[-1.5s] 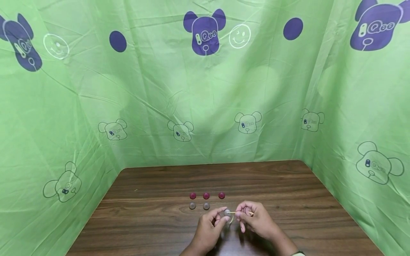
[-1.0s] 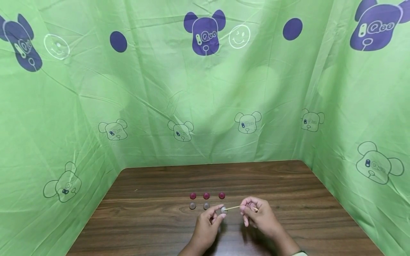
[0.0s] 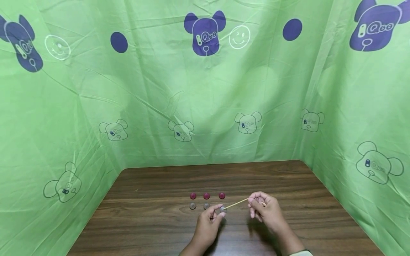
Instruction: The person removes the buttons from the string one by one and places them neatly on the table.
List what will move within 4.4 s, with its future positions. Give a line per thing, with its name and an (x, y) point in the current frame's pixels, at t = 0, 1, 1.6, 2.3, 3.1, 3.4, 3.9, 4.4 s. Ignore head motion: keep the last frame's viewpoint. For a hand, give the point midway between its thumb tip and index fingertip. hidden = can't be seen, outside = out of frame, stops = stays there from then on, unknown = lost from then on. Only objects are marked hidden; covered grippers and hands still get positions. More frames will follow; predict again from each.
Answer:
yellow string: (241, 201) (245, 197) (255, 197) (253, 196) (251, 197) (251, 197) (249, 198) (245, 200)
right hand: (249, 202) (257, 196) (258, 195) (257, 195) (255, 196) (255, 196) (254, 197) (250, 200)

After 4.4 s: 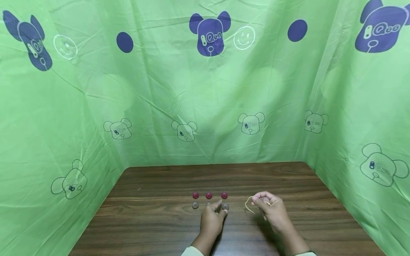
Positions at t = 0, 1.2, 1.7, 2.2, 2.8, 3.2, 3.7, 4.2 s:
yellow string: (248, 201) (246, 204) (247, 204) (245, 208) (252, 208) (251, 210) (250, 211) (245, 213)
light pink button: hidden hidden hidden (246, 209) (241, 211) (239, 213) stops
left hand: (223, 207) (224, 211) (227, 213) (230, 213) (237, 214) (238, 217) stops
right hand: (253, 200) (250, 203) (249, 207) (245, 210) (242, 213) (241, 215) (241, 217) (240, 218)

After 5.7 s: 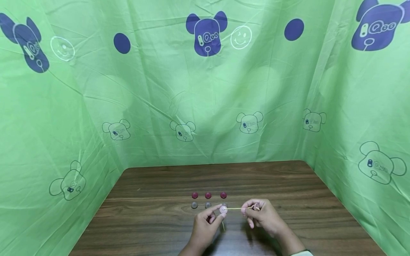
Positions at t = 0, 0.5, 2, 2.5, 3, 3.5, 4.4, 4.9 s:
light pink button: (223, 209) (216, 210) (198, 206) (192, 204) (193, 207) (193, 210) stops
left hand: (223, 213) (216, 213) (198, 210) (191, 207) (191, 210) (192, 212) stops

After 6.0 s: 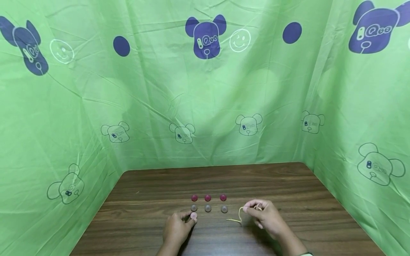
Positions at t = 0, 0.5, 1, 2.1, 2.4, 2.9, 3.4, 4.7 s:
left hand: (194, 218) (193, 217) (191, 217) (190, 214) (190, 214) (190, 215) (191, 215) (209, 215)

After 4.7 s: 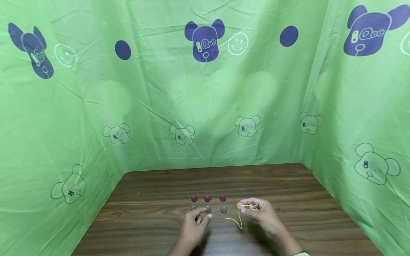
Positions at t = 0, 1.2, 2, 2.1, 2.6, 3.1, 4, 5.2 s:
yellow string: (240, 217) (239, 219) (238, 221) (238, 221) (237, 221) (237, 211) (234, 208) (233, 204)
light pink button: (240, 206) (239, 208) (237, 210) (236, 210) (236, 211) (232, 210) (223, 208) (213, 210)
left hand: (209, 215) (235, 210) (238, 214) (238, 214) (238, 215) (235, 214) (224, 212) (212, 213)
right hand: (240, 209) (239, 212) (238, 214) (238, 214) (239, 213) (241, 213) (242, 211) (247, 203)

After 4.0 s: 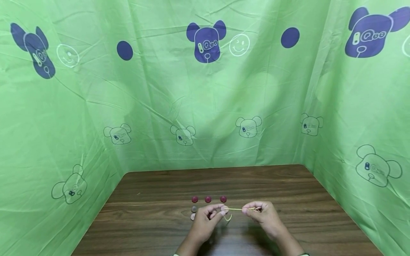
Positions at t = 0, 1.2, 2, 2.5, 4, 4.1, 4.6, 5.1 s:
yellow string: (235, 209) (234, 205) (236, 202) (252, 206) stops
light pink button: (224, 209) (214, 211) (207, 210) (205, 211) (208, 217) stops
left hand: (224, 213) (213, 214) (207, 213) (205, 214) (208, 220) stops
right hand: (243, 212) (248, 204) (254, 199) (257, 197) stops

